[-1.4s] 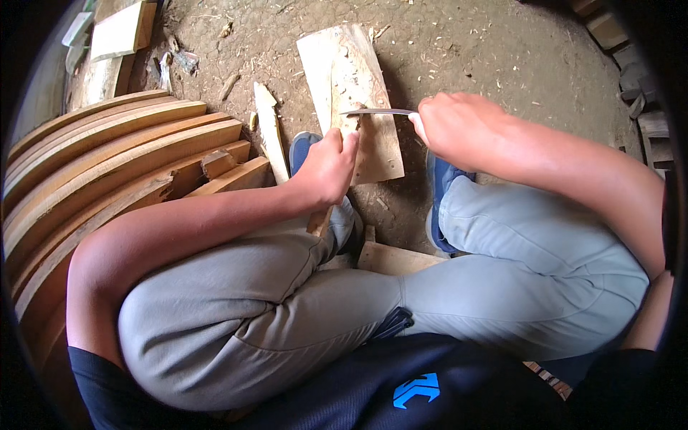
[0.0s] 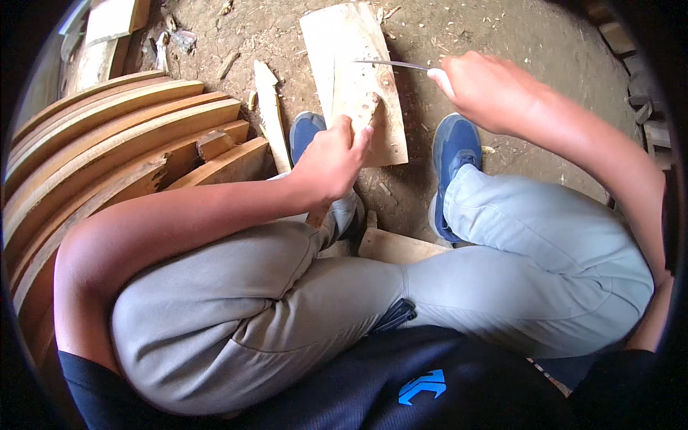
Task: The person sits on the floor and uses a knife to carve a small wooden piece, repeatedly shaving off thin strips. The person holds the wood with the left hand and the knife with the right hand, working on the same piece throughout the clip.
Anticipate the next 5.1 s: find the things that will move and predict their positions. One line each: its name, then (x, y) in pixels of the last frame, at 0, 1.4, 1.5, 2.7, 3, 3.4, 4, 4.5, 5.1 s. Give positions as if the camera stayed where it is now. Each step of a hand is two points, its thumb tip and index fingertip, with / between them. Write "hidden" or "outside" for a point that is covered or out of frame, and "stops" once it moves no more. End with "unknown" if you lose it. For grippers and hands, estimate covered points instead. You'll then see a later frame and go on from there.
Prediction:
curved-blade carving knife: (409, 66) (399, 109) (398, 110) (413, 53) (356, 58) (347, 54) (342, 56) (361, 53) (395, 23)
small thin wooden stick: (344, 156) (338, 153) (336, 154) (343, 138) (342, 142) (336, 132) (334, 132) (339, 127) (343, 125)
left hand: (368, 130)/(346, 142) (362, 130)/(340, 136) (361, 130)/(338, 136) (362, 134)/(338, 136) (367, 132)/(352, 139) (365, 124)/(345, 136) (366, 123)/(345, 138) (369, 125)/(354, 134) (358, 125)/(343, 127)
right hand: (436, 73)/(462, 85) (424, 105)/(461, 125) (424, 105)/(460, 126) (406, 90)/(429, 90) (377, 111)/(387, 94) (376, 95)/(382, 87) (377, 99)/(388, 92) (380, 90)/(392, 95) (405, 52)/(403, 55)

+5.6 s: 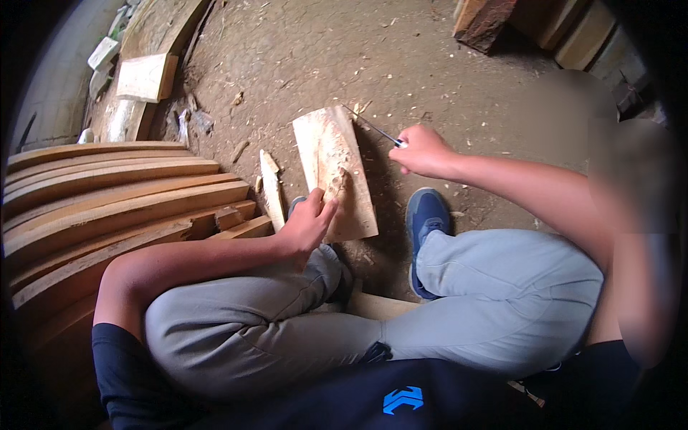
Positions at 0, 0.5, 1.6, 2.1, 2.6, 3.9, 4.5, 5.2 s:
curved-blade carving knife: (385, 134) (364, 177) (366, 182) (360, 180) (367, 188) (354, 196) stops
small thin wooden stick: (323, 209) (322, 223) (328, 227) (331, 219) (326, 215) (326, 229) (326, 232) (322, 227)
left hand: (333, 201)/(321, 207) (338, 203)/(324, 215) (340, 215)/(331, 215) (335, 223)/(332, 215) (338, 207)/(330, 205) (330, 222)/(324, 215) (336, 223)/(325, 218) (328, 221)/(319, 214)
right hand: (389, 152)/(402, 161) (380, 175)/(405, 185) (392, 196)/(411, 203) (397, 214)/(394, 203) (389, 204)/(399, 207) (376, 223)/(379, 221) (385, 230)/(385, 234) (371, 229)/(371, 225)

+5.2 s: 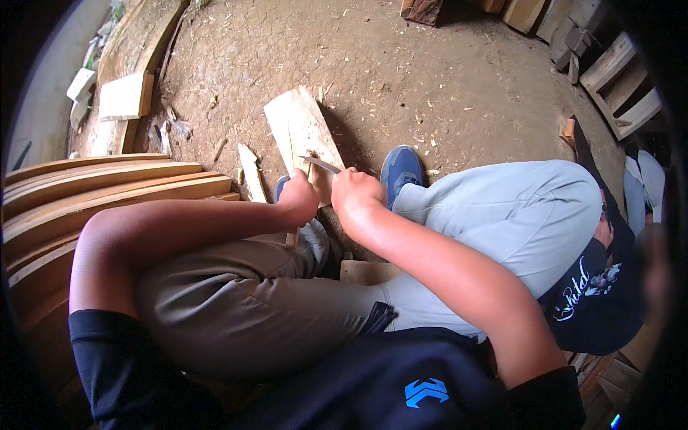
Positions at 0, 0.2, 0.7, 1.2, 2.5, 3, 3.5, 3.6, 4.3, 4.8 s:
right hand: (348, 190)/(348, 188) (349, 190)/(350, 190) (353, 186)/(355, 192) (352, 180)/(359, 181) (354, 189)/(356, 192) (350, 190)/(353, 192) (360, 194)/(359, 192) (364, 195)/(362, 191) (349, 205)/(350, 192) (343, 185)/(348, 186)

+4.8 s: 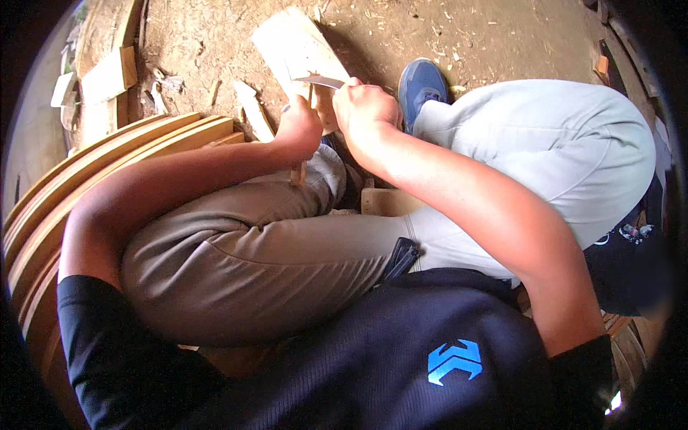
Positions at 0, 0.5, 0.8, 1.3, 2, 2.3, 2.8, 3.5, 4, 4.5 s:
curved-blade carving knife: (330, 83) (328, 34) (337, 35) (342, 30) (346, 28) (344, 27) (363, 13) (349, 50) (344, 80) (345, 82)
small thin wooden stick: (305, 129) (301, 117) (316, 116) (318, 110) (316, 107) (313, 107) (313, 103) (314, 120) stops
left hand: (311, 118)/(302, 114) (313, 106)/(301, 109) (325, 104)/(312, 105) (324, 105)/(312, 98) (323, 98)/(307, 86) (322, 97)/(306, 82) (317, 92)/(310, 89) (319, 105)/(313, 121) (324, 108)/(313, 117) (323, 109)/(312, 114)
right hand: (354, 107)/(360, 107) (322, 65)/(345, 68) (321, 67)/(332, 63) (326, 62)/(329, 61) (321, 56)/(328, 51) (323, 54)/(327, 48) (336, 38)/(342, 34) (357, 62)/(375, 72) (364, 79)/(379, 84) (367, 78)/(380, 84)

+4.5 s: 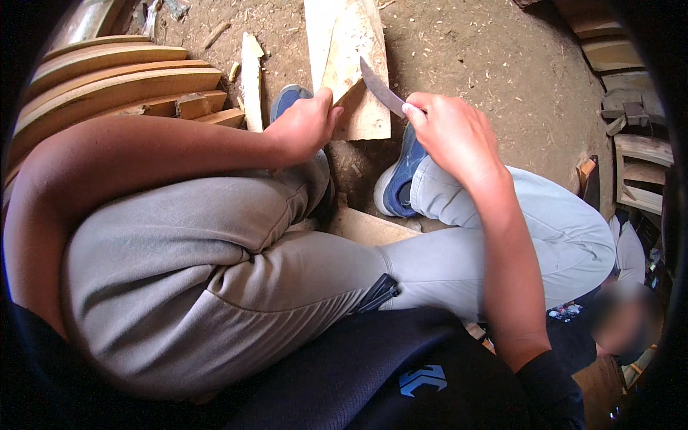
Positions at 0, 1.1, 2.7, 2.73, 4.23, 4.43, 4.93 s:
curved-blade carving knife: (388, 98) (381, 94) (387, 91) (388, 91) (386, 92) (379, 88) (396, 70)
right hand: (417, 108)/(420, 118) (399, 102)/(398, 110) (412, 98)/(416, 104) (412, 97)/(416, 104) (412, 102)/(409, 105) (402, 95)/(403, 101) (414, 80)/(407, 94)

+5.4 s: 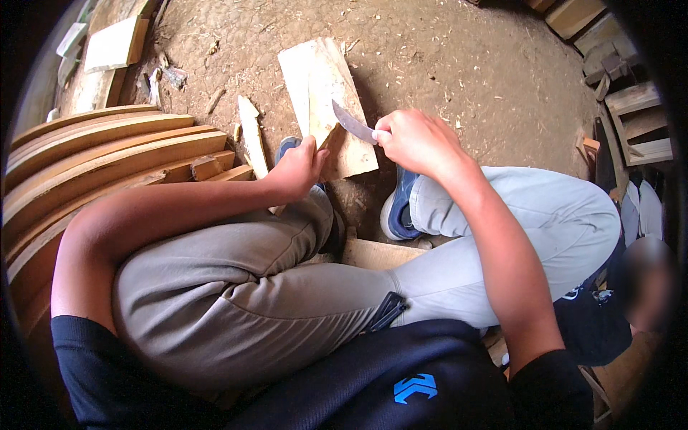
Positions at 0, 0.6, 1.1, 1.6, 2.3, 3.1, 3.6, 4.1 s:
curved-blade carving knife: (360, 130) (352, 129) (362, 114) (364, 125) (356, 141) (354, 138) (356, 134) (363, 127)
left hand: (326, 151)/(311, 153) (321, 152)/(306, 152) (322, 152)/(307, 154) (332, 153)/(319, 165) (330, 148)/(312, 163) (331, 149)/(314, 157) stops
right hand: (392, 139)/(386, 140) (373, 136)/(375, 139) (387, 121)/(391, 125) (396, 155)/(390, 140) (386, 168)/(376, 157) (377, 170)/(376, 167) (382, 168)/(380, 153) (390, 157)/(387, 142)

